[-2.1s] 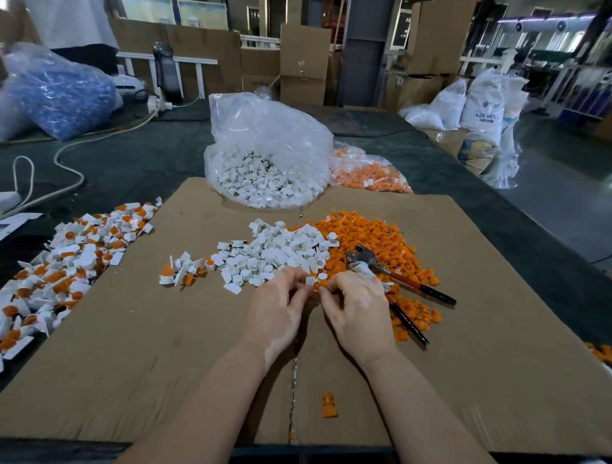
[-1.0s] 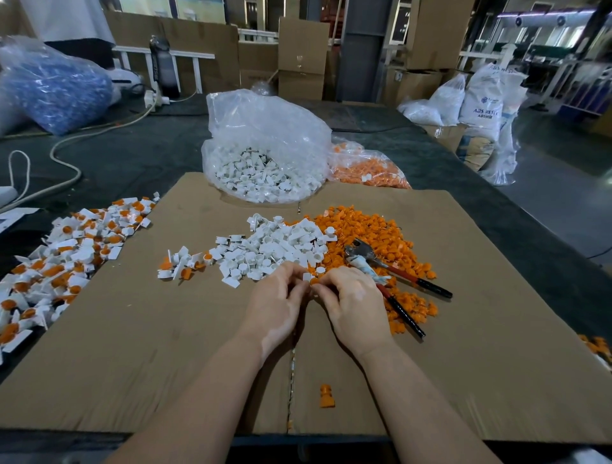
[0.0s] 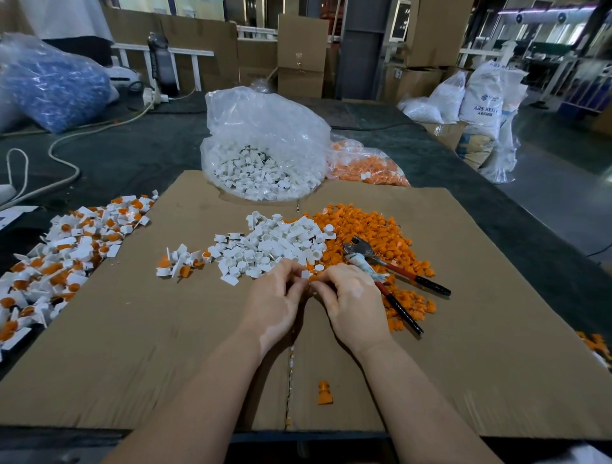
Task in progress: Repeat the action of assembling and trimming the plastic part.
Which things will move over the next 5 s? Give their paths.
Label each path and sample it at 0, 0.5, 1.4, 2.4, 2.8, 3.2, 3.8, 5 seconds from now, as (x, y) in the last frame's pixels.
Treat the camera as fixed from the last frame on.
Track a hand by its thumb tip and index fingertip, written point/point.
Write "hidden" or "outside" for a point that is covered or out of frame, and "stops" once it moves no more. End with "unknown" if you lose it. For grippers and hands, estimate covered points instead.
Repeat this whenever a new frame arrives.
red and black handled pliers: (380, 268) (380, 268) (380, 268) (380, 268) (380, 268) (380, 268) (378, 269) (327, 273)
white and orange plastic part: (307, 276) (307, 275) (304, 274) (303, 273) (303, 273) (302, 273) (298, 266) (288, 249)
left hand: (305, 273)/(308, 273) (306, 276)/(310, 277) (305, 275)/(305, 273) (306, 273)/(304, 271) (306, 272)/(305, 272) (305, 273)/(306, 273) (302, 268)/(301, 267) (284, 250)/(289, 252)
right hand: (314, 281)/(319, 286) (314, 280)/(319, 286) (320, 283)/(316, 273) (313, 282)/(310, 270) (313, 282)/(310, 268) (311, 281)/(308, 268) (372, 281)/(396, 272) (322, 274)/(330, 292)

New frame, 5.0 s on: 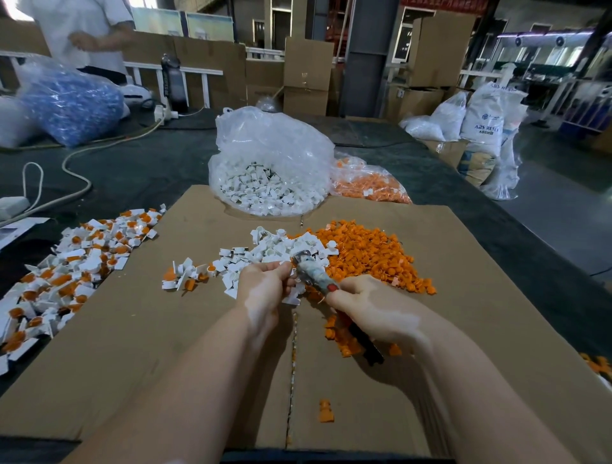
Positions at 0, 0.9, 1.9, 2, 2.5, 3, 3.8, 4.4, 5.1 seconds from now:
red and black handled pliers: (330, 290) (382, 280) (389, 284) stops
small orange plastic piece: (326, 411) (326, 411) (326, 411) (326, 411) (337, 391) hidden hidden hidden hidden
white and orange plastic part: (292, 265) (237, 252) hidden hidden hidden hidden hidden hidden hidden
white and orange plastic part: hidden hidden hidden hidden hidden hidden (308, 283) (314, 288) (320, 294)
left hand: (287, 265)/(292, 267) (230, 253)/(231, 244) (333, 326)/(332, 329) (342, 351)/(339, 351) (337, 393)/(342, 384) (319, 287)/(325, 288) (310, 282)/(312, 276) (315, 287)/(323, 285) (318, 297)/(322, 298)
right hand: (324, 291)/(332, 308) (369, 283)/(395, 282) (347, 293)/(342, 283) (348, 292)/(343, 283) (348, 291)/(342, 280) (326, 295)/(323, 288) (331, 298)/(333, 295) (330, 294)/(332, 296) (331, 301)/(340, 312)

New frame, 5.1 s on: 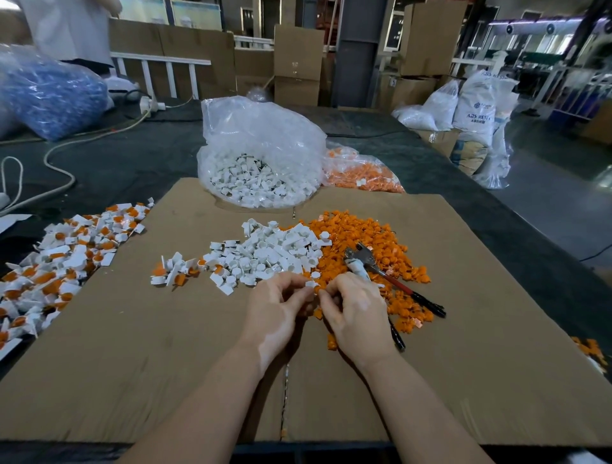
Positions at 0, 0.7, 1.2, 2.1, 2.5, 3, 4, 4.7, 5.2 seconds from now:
red and black handled pliers: (382, 275) (382, 275) (382, 275) (374, 278) (351, 278) (337, 288) (332, 295) (374, 280) (382, 275)
white and orange plastic part: (313, 285) (307, 281) (307, 281) (304, 279) (302, 272) (298, 266) (291, 267) (302, 272) (310, 279)
left hand: (311, 288)/(315, 289) (305, 283)/(309, 285) (311, 283)/(309, 283) (308, 281)/(307, 284) (305, 273)/(306, 276) (299, 268)/(300, 269) (291, 269)/(295, 270) (298, 269)/(300, 261) (305, 276)/(311, 274)
right hand: (325, 292)/(333, 303) (317, 292)/(316, 274) (317, 291)/(316, 275) (367, 290)/(394, 275) (346, 280)/(359, 286) (332, 293)/(346, 314) (316, 295)/(334, 303) (351, 283)/(388, 270) (324, 292)/(319, 276)

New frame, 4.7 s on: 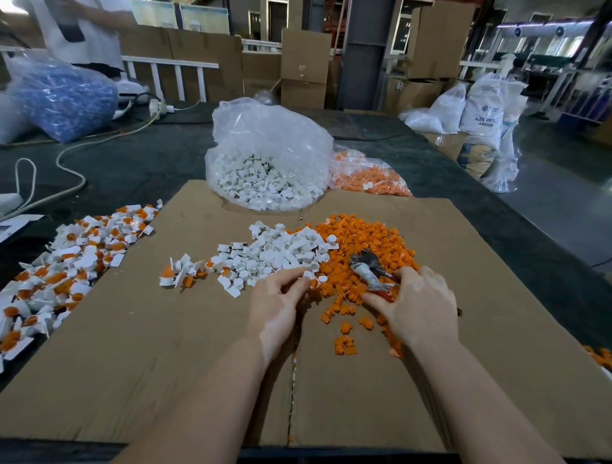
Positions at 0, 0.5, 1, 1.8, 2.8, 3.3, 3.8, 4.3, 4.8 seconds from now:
left hand: (305, 273)/(307, 264) (312, 279)/(318, 277) (305, 276)/(310, 269) (255, 258)/(261, 248) (306, 284)/(298, 277) (312, 286)/(314, 272) (313, 285)/(312, 270) (305, 278)/(307, 269) (305, 279)/(305, 261)
right hand: (359, 287)/(396, 274) (332, 295)/(326, 280) (315, 338)/(327, 303) (341, 294)/(328, 278) (344, 294)/(332, 279) (342, 294)/(332, 285) (339, 296)/(330, 290) stops

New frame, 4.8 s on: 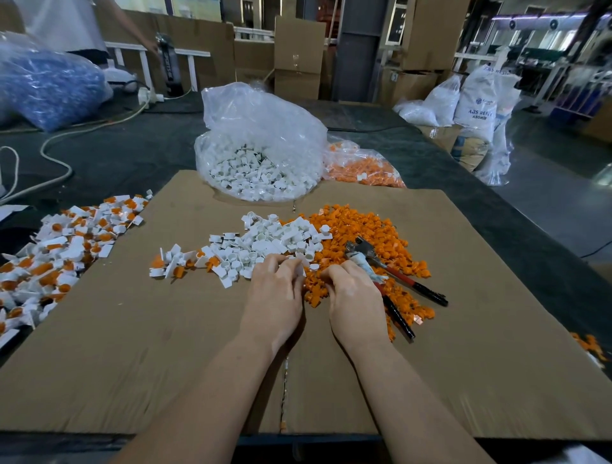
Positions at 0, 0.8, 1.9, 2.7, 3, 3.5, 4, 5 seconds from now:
left hand: (298, 269)/(298, 251) (299, 268)/(296, 250) (287, 270)/(295, 256) (297, 275)/(298, 270) (296, 275)/(302, 267) (305, 274)/(301, 272) (301, 267)/(301, 251) (290, 276)/(299, 268)
right hand: (333, 284)/(325, 281) (333, 281)/(324, 277) (336, 279)/(328, 274) (321, 291)/(314, 281) (324, 290)/(316, 281) (323, 286)/(317, 282) (322, 286)/(316, 279) (309, 285)/(303, 279)

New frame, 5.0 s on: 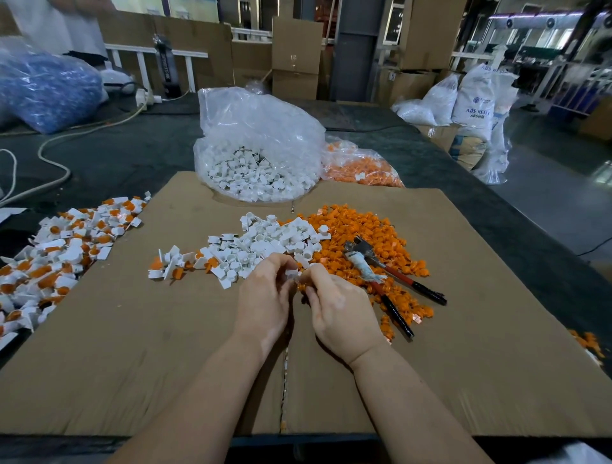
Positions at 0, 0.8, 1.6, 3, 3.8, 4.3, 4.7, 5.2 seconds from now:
red and black handled pliers: (381, 269) (381, 269) (381, 269) (381, 269) (364, 268) (330, 281) (328, 284) (337, 274)
white and orange plastic part: (294, 275) (301, 271) (305, 276) (298, 273) (292, 264) (285, 256) (283, 253) (278, 250)
left hand: (289, 276)/(298, 268) (301, 271)/(300, 277) (302, 278)/(303, 276) (305, 273)/(306, 267) (297, 264)/(295, 260) (288, 258)/(289, 254) (285, 258)/(285, 252) (280, 250)/(279, 243)
right hand: (308, 285)/(302, 280) (324, 271)/(315, 263) (313, 282)/(322, 291) (309, 281)/(302, 264) (355, 270)/(373, 271) (320, 283)/(334, 303) (319, 288)/(338, 295) (323, 282)/(337, 276)

